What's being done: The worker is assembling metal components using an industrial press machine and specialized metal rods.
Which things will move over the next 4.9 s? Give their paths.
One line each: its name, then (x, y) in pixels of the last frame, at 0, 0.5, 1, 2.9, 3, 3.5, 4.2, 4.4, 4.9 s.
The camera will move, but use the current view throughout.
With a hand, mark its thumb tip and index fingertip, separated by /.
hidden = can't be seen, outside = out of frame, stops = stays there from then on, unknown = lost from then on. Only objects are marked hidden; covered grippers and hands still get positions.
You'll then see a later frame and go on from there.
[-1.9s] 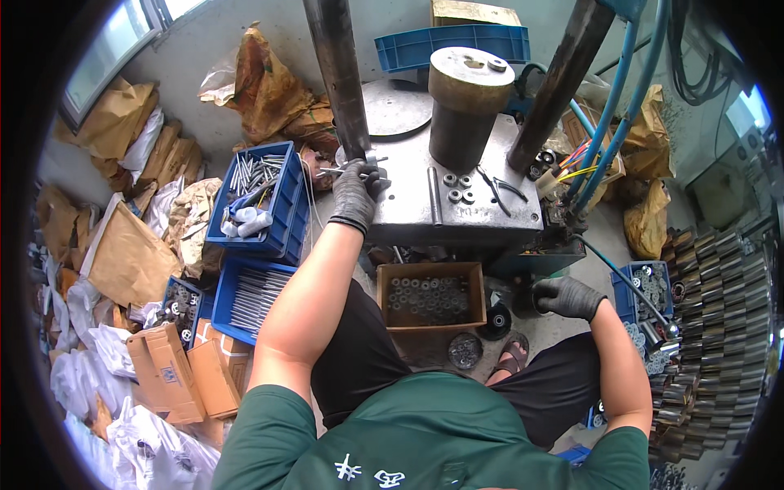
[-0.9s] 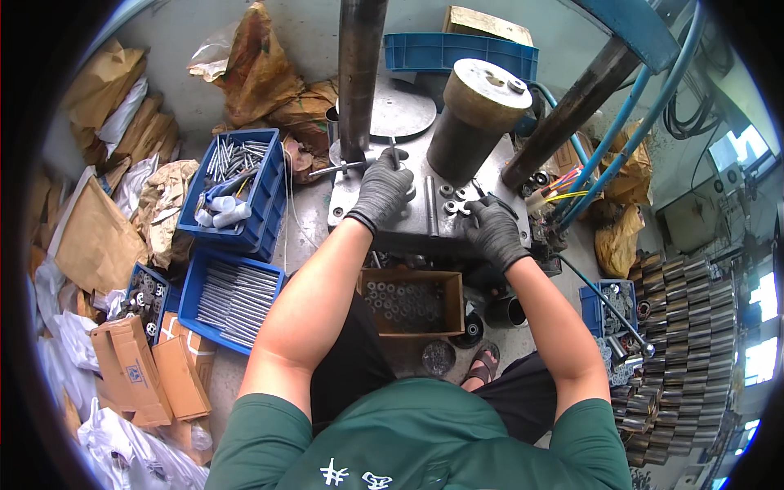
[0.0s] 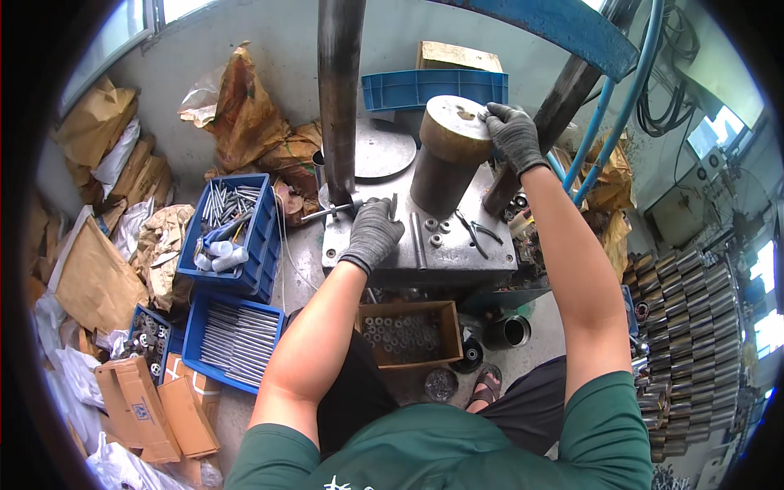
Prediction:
steel shaft with rotor: (392, 220) (387, 218) (372, 223) (475, 84) (476, 85) (478, 85) stops
small ring bearing: (484, 115) (476, 113) (463, 110) hidden hidden hidden hidden hidden hidden
blue press lever with ball knob: (594, 305) (594, 305) (594, 305) (588, 306) (583, 313) (573, 322) (580, 315) (579, 318) (607, 261)
left hand: (396, 223)/(388, 210) (392, 229)/(384, 214) (376, 213)/(372, 220) (488, 98)/(479, 74) (486, 96)/(476, 73) (491, 98)/(478, 77) (493, 96)/(480, 80) (496, 97)/(482, 83) (499, 96)/(486, 87)
right hand: (484, 114)/(490, 107) (477, 108)/(479, 104) (487, 310)/(495, 310) (605, 336)/(604, 324) (593, 348)/(595, 339) (581, 367)/(586, 367) (598, 351)/(597, 343) (590, 361)/(590, 354) (662, 212)/(669, 200)

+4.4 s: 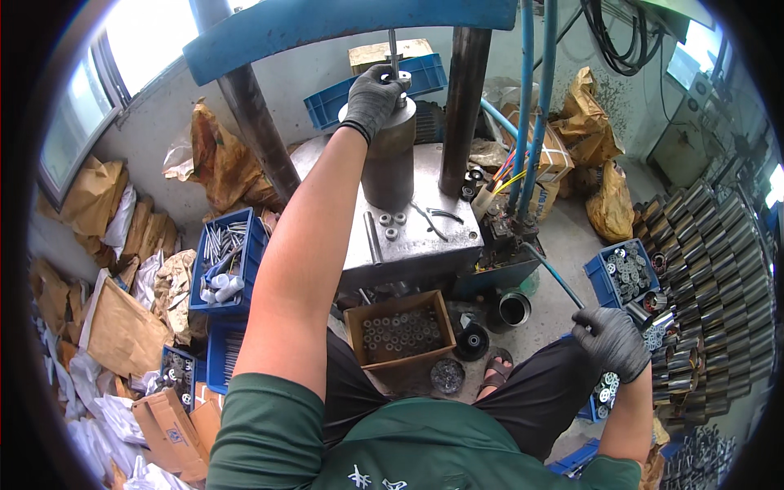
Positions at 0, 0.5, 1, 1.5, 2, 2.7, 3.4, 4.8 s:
steel shaft with rotor: (396, 77) (396, 76) (396, 75) (395, 76) (395, 77) (394, 78) (394, 77) (474, 348)
blue press lever with ball knob: (566, 285) (582, 217) (561, 295) (565, 287) (564, 284) (564, 280) (577, 206) (575, 269)
left hand: (410, 81)/(398, 72) (412, 79)/(402, 74) (412, 81)/(396, 75) (411, 83)/(395, 76) (412, 82)/(398, 77) (409, 83)/(395, 75) (406, 82)/(397, 71) (419, 288)/(432, 267)
right hand: (578, 333)/(579, 324) (623, 142)/(628, 126) (569, 347)/(573, 343) (581, 334)/(578, 323) (584, 327)/(579, 317) (588, 319)/(584, 307) (603, 128)/(602, 119) (472, 338)/(467, 333)

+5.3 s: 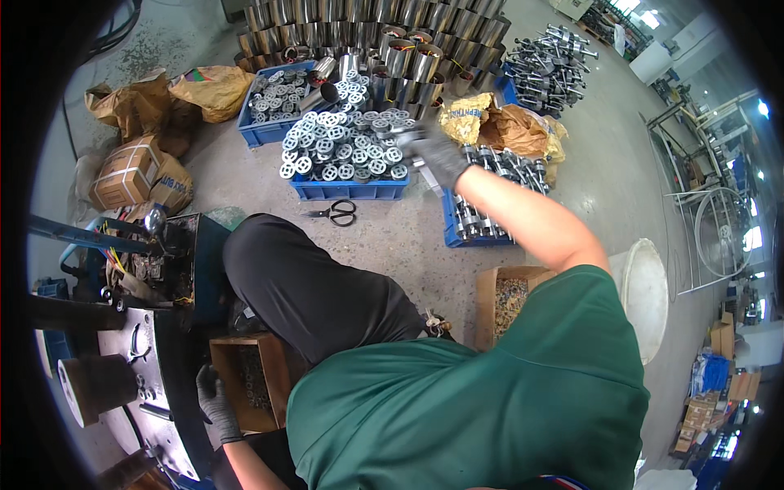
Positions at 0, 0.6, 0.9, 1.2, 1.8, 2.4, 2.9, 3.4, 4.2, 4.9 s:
steel shaft with rotor: (419, 159) (562, 182) (545, 186) (526, 181) hidden hidden hidden hidden hidden hidden
steel shaft with rotor: hidden hidden hidden hidden hidden (163, 446) (152, 448) (155, 450) (161, 436) (149, 426)
small ring bearing: (142, 394) (142, 394) (142, 394) (142, 394) (142, 394) (142, 394) (142, 394) (153, 396) hidden (59, 353)
left hand: (220, 383)/(208, 366) (233, 399)/(224, 383) (236, 404)/(226, 386) (238, 407)/(225, 391) (153, 444)/(142, 440) (171, 475)/(170, 468) (147, 460)/(148, 463) (142, 448)/(143, 450) (141, 440)/(147, 434) (151, 425)/(147, 426)
right hand: (401, 147)/(400, 132) (557, 177)/(557, 185) (545, 179)/(550, 185) (527, 180)/(535, 184) (336, 129)/(338, 127) (219, 303)/(219, 298) (190, 350)/(181, 352) (159, 389)/(148, 386) unknown

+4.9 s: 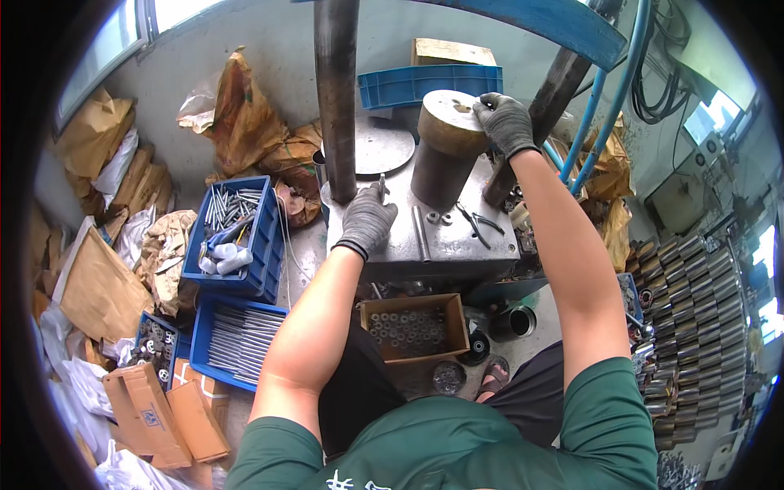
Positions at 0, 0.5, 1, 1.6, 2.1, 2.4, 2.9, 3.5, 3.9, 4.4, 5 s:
steel shaft with rotor: (381, 200) (370, 203) (372, 204) (462, 71) (467, 81) (466, 80) (475, 81) stops
blue press lever with ball knob: (632, 320) (632, 320) (632, 320) (632, 320) (632, 320) (632, 320) (600, 299) (592, 305) (590, 306) (590, 303) (619, 252)
left hand: (385, 206)/(379, 195) (382, 215)/(379, 208) (381, 204)/(377, 196) (472, 82)/(465, 65) (473, 88)/(466, 64) (484, 88)/(471, 66) (493, 89)/(474, 67) (492, 93)/(473, 67) (493, 94)/(476, 67) (490, 92)/(474, 65) (488, 87)/(475, 79)
right hand: (475, 103)/(480, 100) (498, 235)/(506, 239) (504, 320)/(495, 303) (499, 338)/(493, 333) (513, 355)/(503, 346) (566, 340)/(562, 328) (602, 350)/(600, 336) (597, 359)/(595, 350) (597, 360)/(595, 355) (598, 359)/(594, 347) (653, 205)/(653, 195)

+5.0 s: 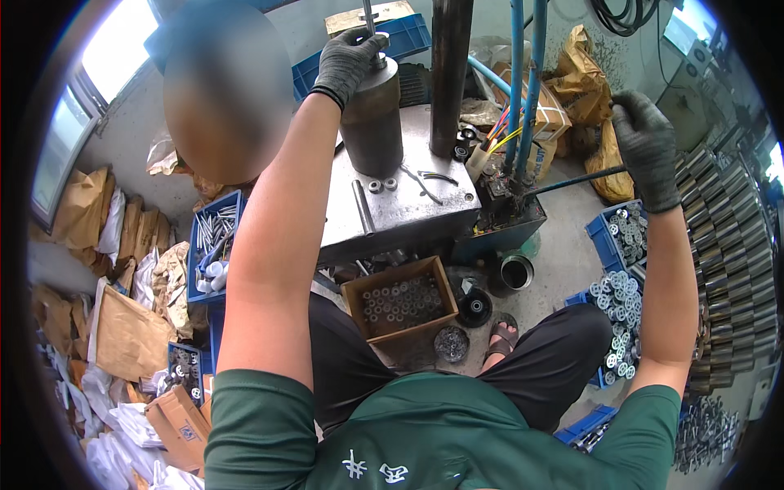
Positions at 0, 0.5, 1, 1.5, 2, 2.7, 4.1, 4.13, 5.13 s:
steel shaft with rotor: (372, 38) (375, 40) (373, 40) (373, 39) (373, 40) (375, 41) (489, 301) (497, 302) outside
blue press lever with ball knob: (583, 178) (564, 249) (567, 246) (568, 244) (569, 245) (581, 170) (573, 232) stops
left hand: (386, 40)/(377, 37) (388, 39)/(378, 37) (386, 40)/(376, 40) (387, 39)/(376, 37) (388, 40)/(376, 40) (392, 45)/(381, 38) (422, 263)/(425, 253) (418, 265)/(422, 255) (366, 299)/(374, 294)
right hand: (618, 110)/(616, 98) (584, 314)/(583, 306) (589, 306)/(583, 290) (590, 302)/(585, 289) (589, 305)/(582, 290) (609, 90)/(607, 80) (479, 303)/(476, 304) (485, 305)/(483, 305) (615, 489)/outside

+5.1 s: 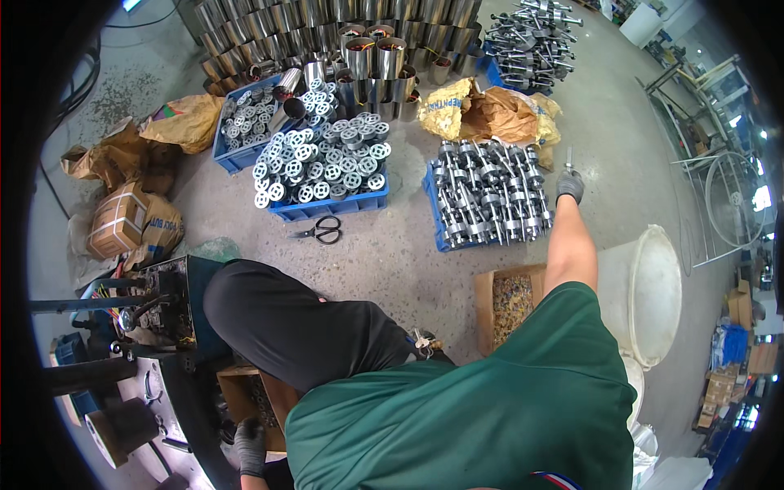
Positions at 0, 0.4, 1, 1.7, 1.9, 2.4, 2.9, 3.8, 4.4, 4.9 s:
left hand: (258, 428)/(255, 420) (272, 407)/(266, 402) (236, 405)/(233, 406) outside outside outside outside (353, 489)/(339, 489) (358, 488)/outside outside
right hand: (567, 169)/(567, 175) (572, 164)/(575, 168) (289, 151)/(286, 147) (223, 304)/(226, 299) (224, 304)/(226, 300) (220, 287)/(223, 284) (217, 281)/(220, 276) (212, 278)/(216, 273) (209, 311)/(210, 305) (218, 408)/(211, 408)

